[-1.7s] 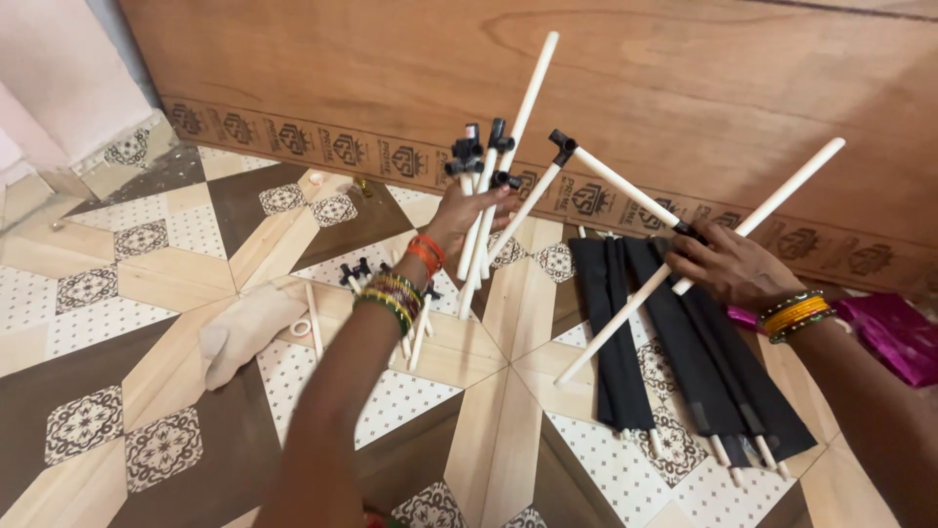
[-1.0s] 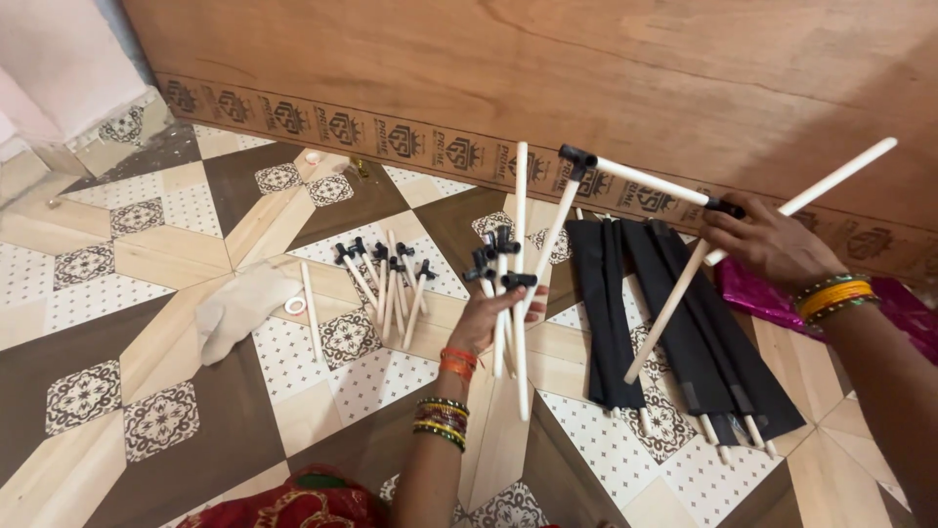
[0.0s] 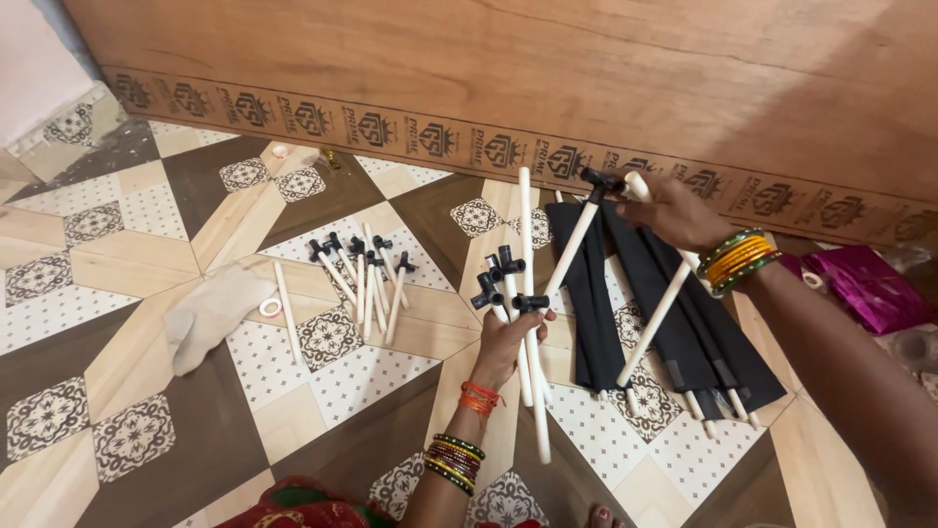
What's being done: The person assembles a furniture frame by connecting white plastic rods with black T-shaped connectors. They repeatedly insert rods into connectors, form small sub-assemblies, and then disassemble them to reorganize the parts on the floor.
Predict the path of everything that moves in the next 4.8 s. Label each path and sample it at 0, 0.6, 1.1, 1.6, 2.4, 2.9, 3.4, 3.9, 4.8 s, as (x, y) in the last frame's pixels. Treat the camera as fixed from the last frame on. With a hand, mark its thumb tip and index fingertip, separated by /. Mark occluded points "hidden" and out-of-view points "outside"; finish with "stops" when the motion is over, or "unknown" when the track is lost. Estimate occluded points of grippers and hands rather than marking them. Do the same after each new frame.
bundle of white rods with black connectors: (517, 320) (490, 310) (495, 303) (513, 312) (492, 310) (506, 314) (504, 315) (487, 304) (422, 285)
white rod frame with black corner connectors: (633, 198) (657, 198) (651, 220) (632, 241) (576, 217) (573, 229) (561, 248) (518, 289) (443, 260)
plain white rod: (667, 227) (680, 198) (688, 231) (677, 244) (687, 140) (711, 169) (695, 188) (692, 216) (545, 354)
plain white rod: (654, 323) (685, 324) (700, 303) (773, 271) (662, 168) (748, 179) (732, 189) (587, 200) (568, 248)
plain white rod: (566, 261) (566, 284) (569, 309) (625, 363) (617, 335) (666, 339) (671, 357) (626, 339) (462, 167)
long white rod with black T-connector: (531, 302) (501, 296) (509, 289) (528, 299) (496, 295) (519, 306) (519, 307) (499, 289) (426, 272)
left hand: (540, 313)/(546, 305) (516, 304)/(520, 294) (522, 296)/(521, 273) (539, 309)/(546, 296) (514, 296)/(510, 286) (531, 312)/(537, 304) (534, 315)/(543, 305) (518, 295)/(515, 283) (446, 268)/(432, 259)
right hand: (624, 211)/(610, 177) (629, 197)/(636, 200) (589, 235)/(592, 230) (576, 302)/(565, 295) (657, 140)/(662, 130) (657, 168)/(654, 168) (635, 180)/(638, 180) (605, 222)/(598, 204) (529, 353)/(518, 341)

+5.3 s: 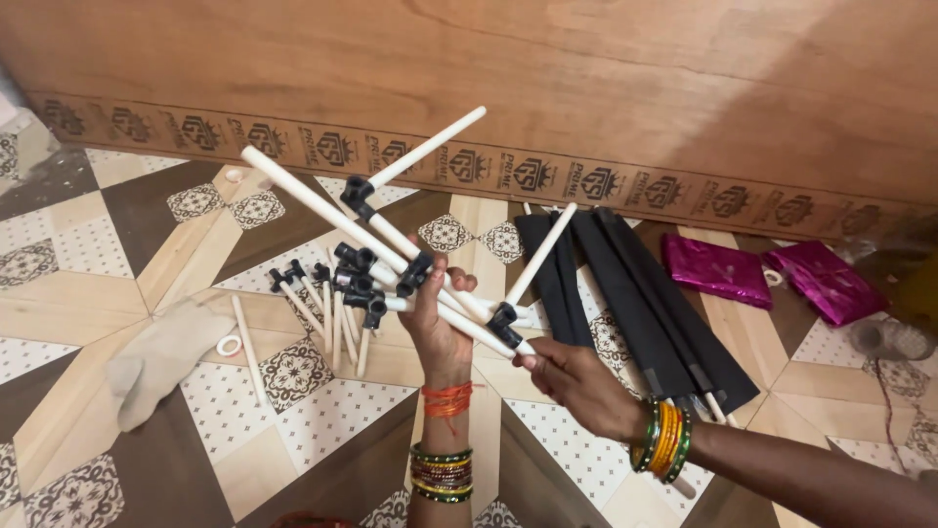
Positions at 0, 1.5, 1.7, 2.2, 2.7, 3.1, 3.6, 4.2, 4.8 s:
bundle of white rods with black connectors: (410, 286) (431, 288) (419, 286) (386, 252) (456, 296) (479, 286) (474, 284) stops
white rod frame with black corner connectors: (425, 261) (446, 278) (430, 271) (415, 243) (488, 299) (508, 293) (502, 292) (490, 292) (491, 289)
plain white rod: (594, 411) (502, 462) (489, 462) (489, 425) (458, 461) (483, 464) (475, 461) (473, 455) (472, 447)
plain white rod: (542, 254) (628, 312) (606, 334) (573, 298) (613, 230) (683, 217) (686, 218) (665, 215) (671, 216)
plain white rod: (428, 147) (550, 153) (542, 141) (495, 84) (647, 210) (676, 204) (679, 205) (665, 203) (671, 206)
long white rod with black T-connector: (415, 274) (420, 262) (402, 264) (379, 235) (461, 290) (488, 272) (481, 269) (467, 275) (469, 273)
left hand: (439, 272)/(412, 238) (435, 259)/(448, 247) (421, 264)/(435, 245) (410, 233)/(417, 201) (484, 305)/(504, 281) (511, 280)/(531, 258) (503, 280)/(526, 258) (490, 280)/(515, 260) (491, 282)/(513, 259)
right hand: (530, 362)/(525, 381) (535, 343)/(515, 317) (525, 366)/(517, 351) (535, 295)/(520, 269) (567, 228)/(588, 234) (595, 186)/(589, 166) (587, 192)/(584, 166) (563, 186)/(562, 167) (574, 188)/(562, 167)

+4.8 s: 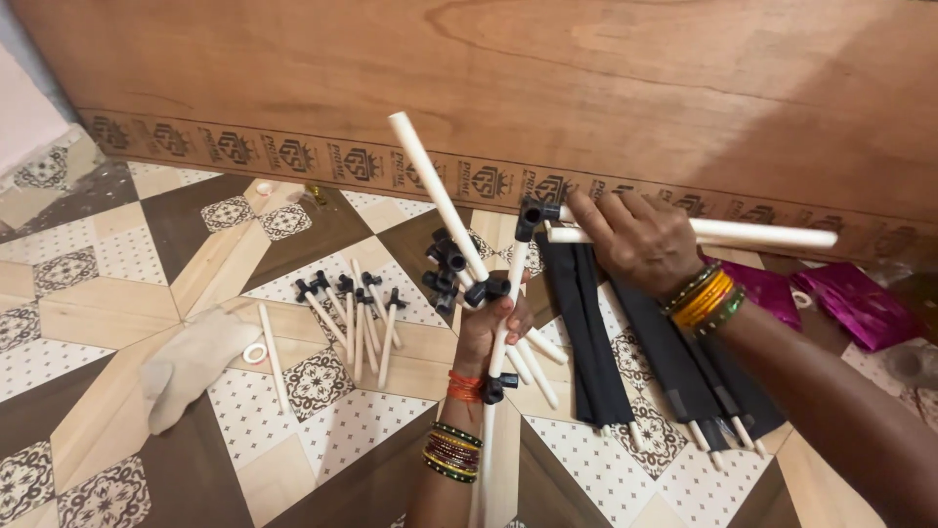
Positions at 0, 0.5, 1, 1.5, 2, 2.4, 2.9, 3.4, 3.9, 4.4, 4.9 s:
bundle of white rods with black connectors: (484, 301) (474, 307) (423, 278) (401, 288) (368, 290) (376, 281) (382, 282) (406, 279) (386, 259) (404, 268) (383, 275)
white rod frame with black corner connectors: (509, 305) (505, 318) (452, 263) (432, 268) (397, 269) (411, 263) (415, 254) (437, 256) (426, 264) (436, 277) (418, 291)
plain white rod: (487, 463) (465, 429) (551, 452) (577, 431) (554, 382) (587, 435) (593, 424) (563, 420) (578, 428) (604, 400) (616, 444)
plain white rod: (689, 236) (646, 267) (621, 339) (543, 382) (583, 376) (571, 400) (567, 377) (542, 375) (549, 383) (584, 349) (556, 401)
plain white rod: (689, 226) (639, 274) (615, 354) (533, 394) (576, 368) (560, 412) (556, 363) (529, 387) (537, 395) (577, 355) (543, 414)
long white rod with black T-connector: (487, 289) (485, 305) (421, 257) (400, 266) (366, 268) (371, 254) (377, 251) (404, 250) (375, 244) (399, 241) (361, 264)
left hand: (508, 298)/(530, 276) (507, 324)/(520, 299) (445, 255)/(447, 230) (424, 253)/(432, 256) (398, 254)/(398, 259) (407, 242)/(401, 246) (410, 236)/(423, 246) (436, 240)/(432, 240) (402, 248)/(402, 212) (431, 239)/(420, 239) (392, 265)/(388, 254)
right hand: (592, 207)/(580, 187) (590, 270)/(579, 266) (557, 337)/(573, 349) (495, 342)/(505, 376) (521, 370)/(515, 356) (525, 361)/(528, 389) (523, 365)/(520, 372) (512, 320)/(505, 346) (509, 348)/(487, 331) (523, 338)/(514, 309) (496, 350)/(484, 336)

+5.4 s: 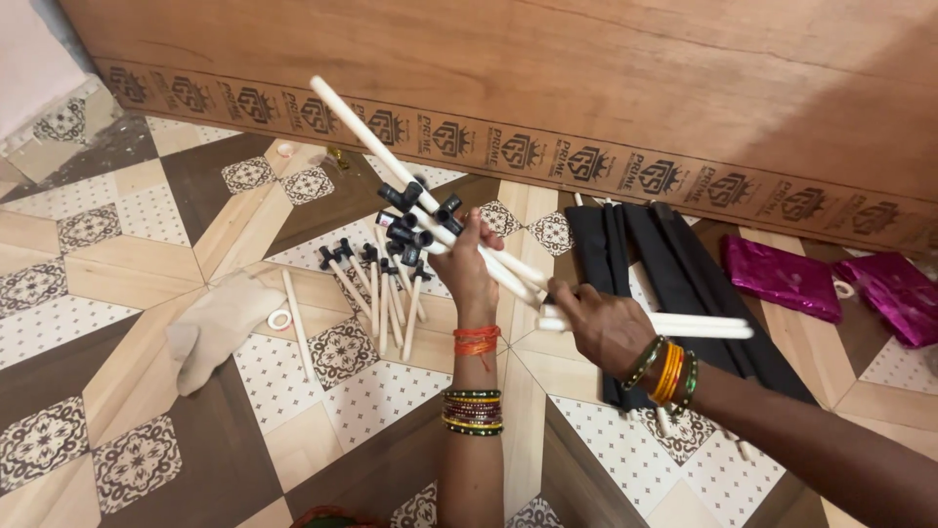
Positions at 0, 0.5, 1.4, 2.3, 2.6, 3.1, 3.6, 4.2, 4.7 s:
bundle of white rods with black connectors: (451, 239) (499, 256) (710, 394) (565, 360) (566, 358) (576, 342) stops
plain white rod: (645, 381) (653, 348) hidden hidden hidden hidden hidden hidden hidden
plain white rod: (645, 323) (668, 334) (709, 322) hidden hidden hidden hidden hidden hidden
plain white rod: (642, 330) (659, 341) (695, 327) hidden hidden hidden hidden hidden hidden
long white rod with black T-connector: (418, 195) (495, 225) (674, 316) (549, 334) (556, 347) (583, 340) (585, 315) (598, 334) (616, 341)
left hand: (472, 212)/(467, 215) (526, 255)/(524, 247) (714, 366)/(698, 336) (565, 350)/(558, 325) (565, 358)/(557, 345) (542, 345)/(529, 334) (546, 364)/(532, 347) (563, 386)/(562, 377) (543, 378)/(541, 367)
right hand: (566, 316)/(554, 289) (622, 263)/(628, 241) (695, 268)/(697, 253) (590, 346)/(595, 339) (564, 373)/(567, 365) (576, 367)/(587, 360) (599, 360)/(606, 359) (594, 346)/(608, 344) (617, 341)/(626, 347)

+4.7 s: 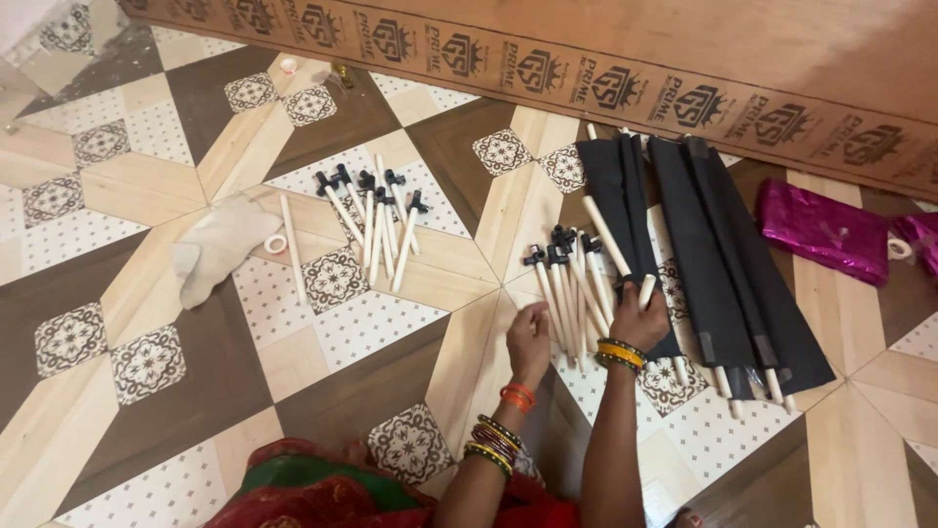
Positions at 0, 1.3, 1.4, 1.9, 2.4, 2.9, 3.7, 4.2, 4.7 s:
long white rod with black T-connector: (629, 282) (505, 275) (507, 276) (512, 272) (517, 274) (504, 279) (489, 309) (487, 302) (489, 298)
left hand: (543, 316)/(543, 304) (490, 254)/(502, 255) (494, 253)/(504, 257) (501, 240)/(513, 258) (516, 241)/(524, 260) (495, 250)/(517, 257) (428, 207)/(451, 237) (416, 202)/(444, 234) (396, 208)/(427, 235)
right hand: (630, 282)/(640, 288) (533, 306)/(533, 283) (533, 303)/(535, 278) (532, 300)/(533, 285) (526, 305)/(508, 311) (517, 300)/(502, 305) (494, 318)/(487, 310) (488, 310)/(492, 297) (495, 309)/(503, 295)

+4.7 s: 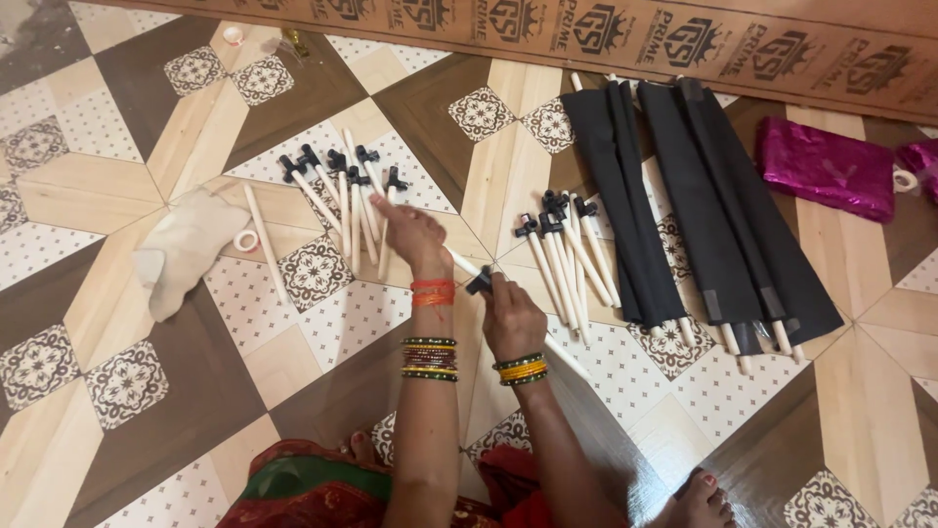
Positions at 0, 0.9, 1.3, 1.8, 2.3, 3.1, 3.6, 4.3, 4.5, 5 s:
long white rod with black T-connector: (481, 280) (529, 265) (545, 277) (520, 279) (483, 304) (482, 319) (485, 310) (495, 301) (499, 292) (496, 289)
left hand: (370, 192)/(408, 218) (541, 274)/(540, 259) (538, 238)/(537, 221) (457, 196)/(455, 164) (429, 226)/(431, 205) (448, 256)/(450, 246) (463, 261)/(476, 259) (463, 253)/(478, 245) (469, 248)/(483, 240) (479, 242)/(492, 239)
right hand: (487, 291)/(495, 275) (582, 244)/(590, 220) (576, 262)/(571, 246) (539, 292)/(528, 274) (500, 315)/(486, 301) (490, 330)/(478, 324) (502, 321)/(488, 309) (508, 311)/(501, 296) (513, 305)/(506, 292) (511, 304)/(500, 295)

